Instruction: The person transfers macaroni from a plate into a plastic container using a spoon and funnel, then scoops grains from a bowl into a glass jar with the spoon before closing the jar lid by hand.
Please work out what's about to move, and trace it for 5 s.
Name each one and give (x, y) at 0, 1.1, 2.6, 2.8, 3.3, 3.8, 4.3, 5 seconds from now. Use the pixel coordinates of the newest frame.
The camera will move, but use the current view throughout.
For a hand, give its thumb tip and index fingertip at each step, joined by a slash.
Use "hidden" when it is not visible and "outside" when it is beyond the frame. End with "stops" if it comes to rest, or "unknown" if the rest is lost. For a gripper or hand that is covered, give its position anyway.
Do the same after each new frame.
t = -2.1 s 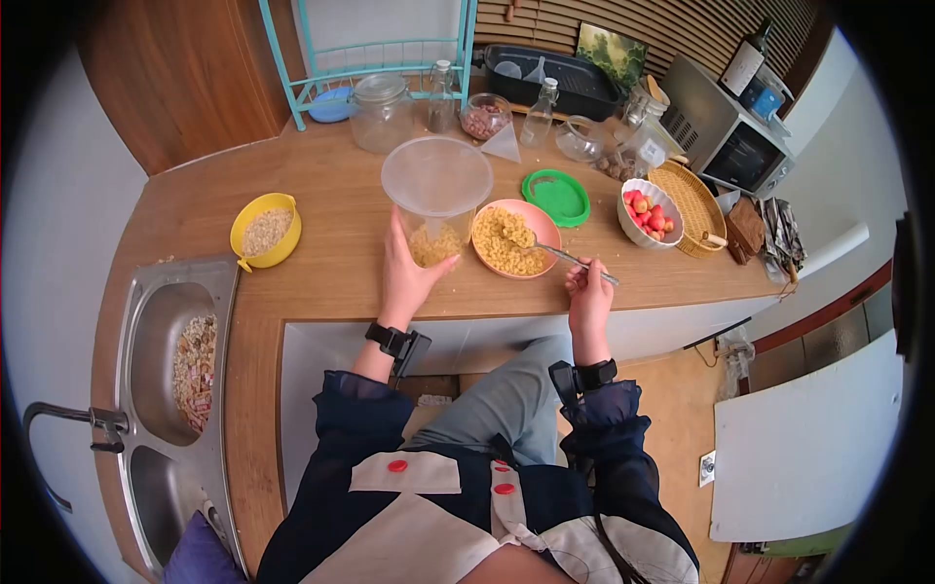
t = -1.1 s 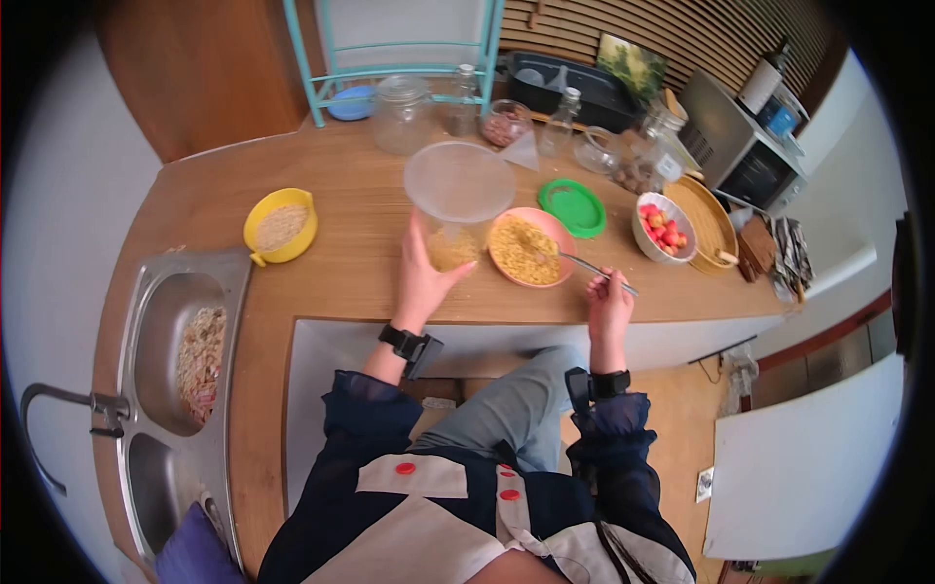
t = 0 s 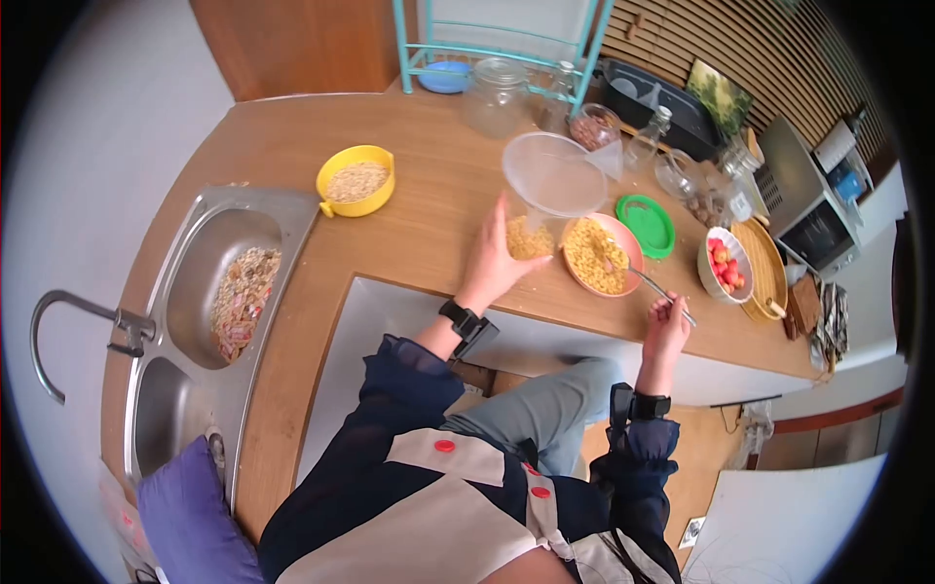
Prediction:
metal spoon: (647, 280) (638, 182) (628, 190) (628, 188) (627, 186) (625, 185) (621, 189) (637, 260)
right hand: (683, 299)/(670, 295) (699, 197)/(677, 194) (685, 205)/(661, 199) (683, 204)/(660, 197) (680, 201)/(655, 196) (677, 202)/(653, 195) (666, 208)/(645, 202) (653, 281)/(645, 275)

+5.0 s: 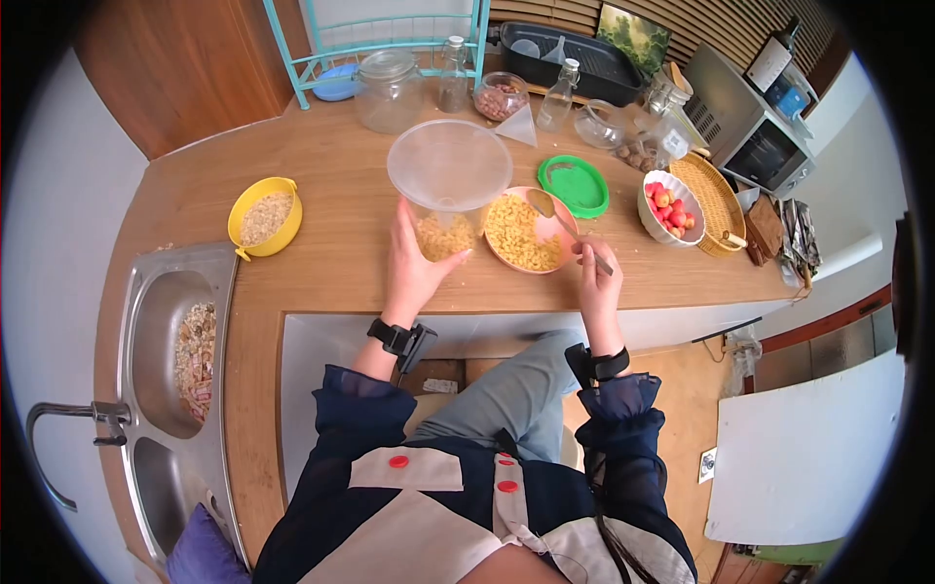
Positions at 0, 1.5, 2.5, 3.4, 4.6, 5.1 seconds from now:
metal spoon: (567, 228) (569, 256) (571, 251) (575, 250) (581, 245) (602, 200)
right hand: (588, 246)/(579, 242) (599, 265)/(584, 264) (611, 259)/(595, 255) (618, 263)/(602, 258) (628, 262)/(612, 258) (659, 218)/(640, 213)

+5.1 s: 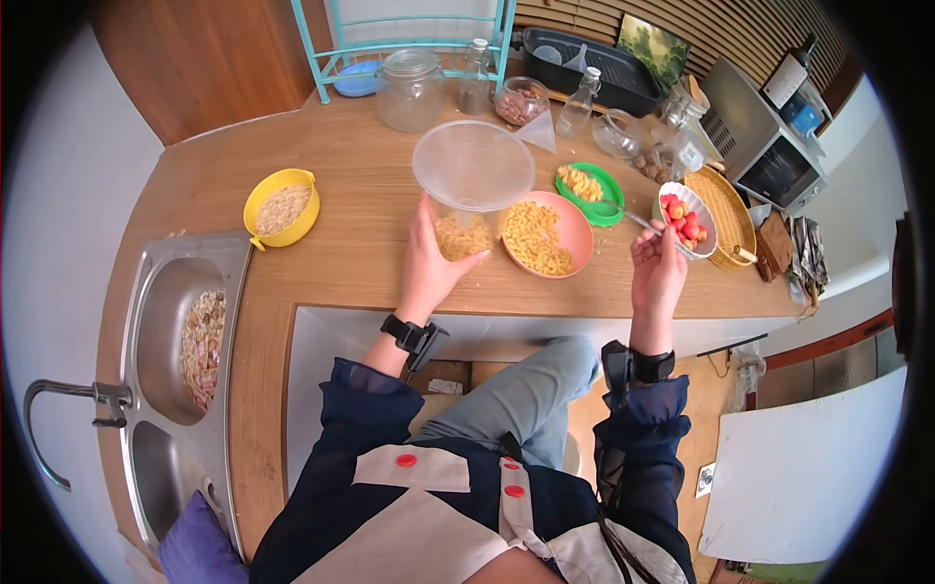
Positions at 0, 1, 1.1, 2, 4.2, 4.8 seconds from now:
metal spoon: (619, 209) (553, 165) (553, 166) (547, 170) (545, 171) (530, 179)
right hand: (674, 230)/(656, 223) (618, 175)/(591, 170) (616, 176)/(592, 171) (611, 184)/(593, 181) (601, 196)/(581, 185) (566, 223)/(555, 206)

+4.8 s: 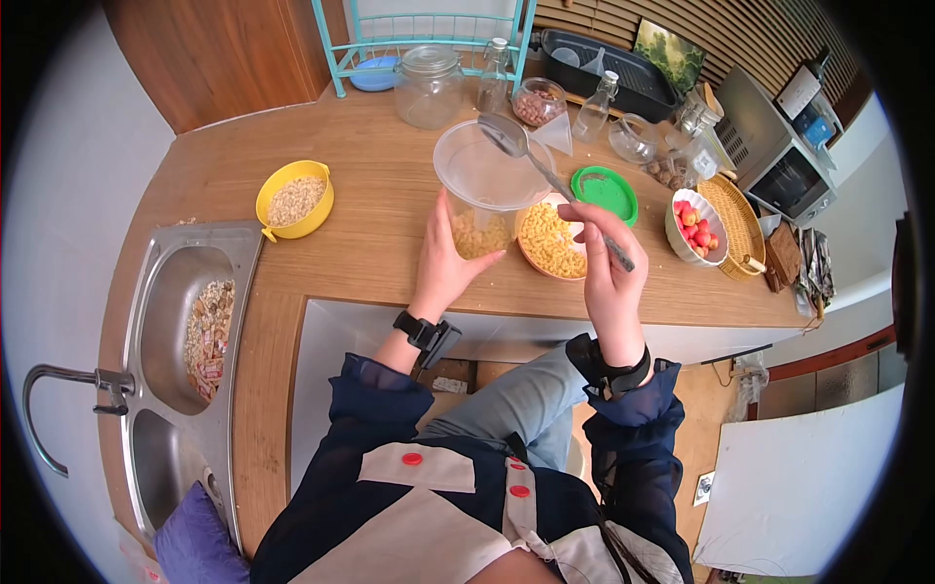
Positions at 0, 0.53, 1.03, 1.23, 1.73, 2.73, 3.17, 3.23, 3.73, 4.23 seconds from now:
metal spoon: (552, 180) (591, 245) (587, 255) (609, 248) (601, 260) (609, 255) (613, 253) (613, 253) (618, 252) (620, 247)
right hand: (586, 225)/(576, 208) (613, 272)/(606, 259) (615, 291)/(608, 280) (632, 282)/(625, 272) (631, 276)/(619, 269) unknown

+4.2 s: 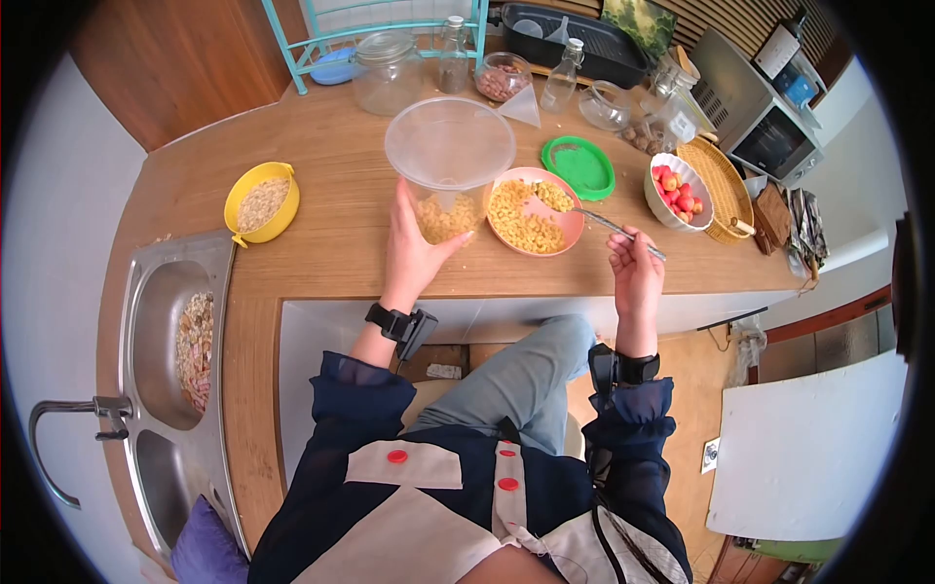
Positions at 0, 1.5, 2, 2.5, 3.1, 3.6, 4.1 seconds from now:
metal spoon: (596, 218) (533, 133) (533, 135) (532, 135) (531, 134) (530, 135) hidden
right hand: (643, 234)/(628, 227) (607, 146)/(577, 138) (605, 149)/(576, 141) unknown

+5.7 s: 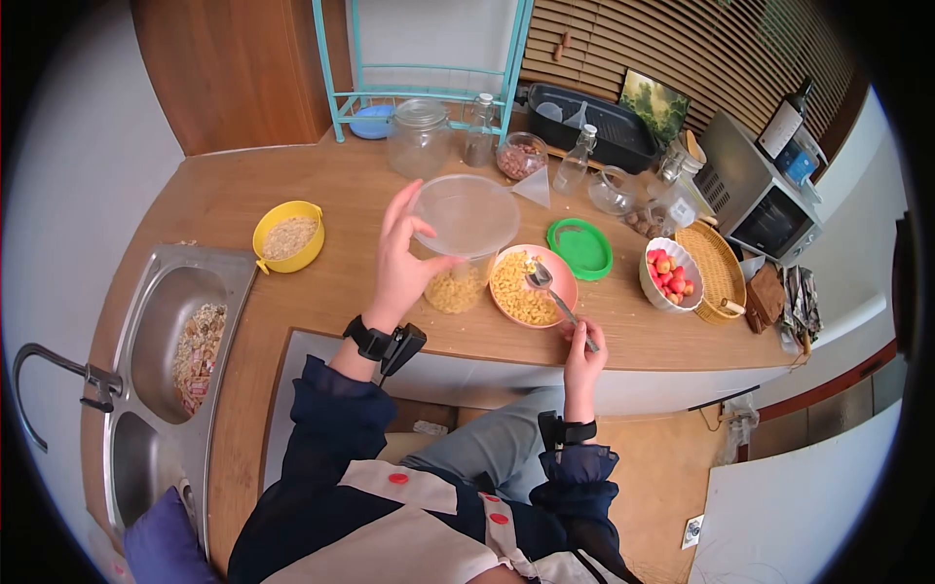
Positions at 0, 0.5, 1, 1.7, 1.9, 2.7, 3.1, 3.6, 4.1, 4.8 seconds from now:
metal spoon: (561, 304) (559, 303) (561, 304) (563, 304) (564, 302) (558, 304) (550, 335) (584, 312) (560, 316) (571, 307)
left hand: (456, 255)/(431, 232) (454, 248)/(422, 237) (456, 248)/(420, 236) (461, 247)/(426, 237) (458, 263)/(432, 236) (464, 308)/(415, 255) (463, 307)/(415, 256) unknown
right hand: (581, 324)/(575, 319) (581, 324)/(574, 321) (582, 324)/(575, 321) (584, 323)/(576, 319) (587, 324)/(578, 318) (588, 329)/(583, 325) (574, 370)/(577, 361) (596, 345)/(596, 340) (587, 338)/(573, 335) (611, 322)/(595, 318)

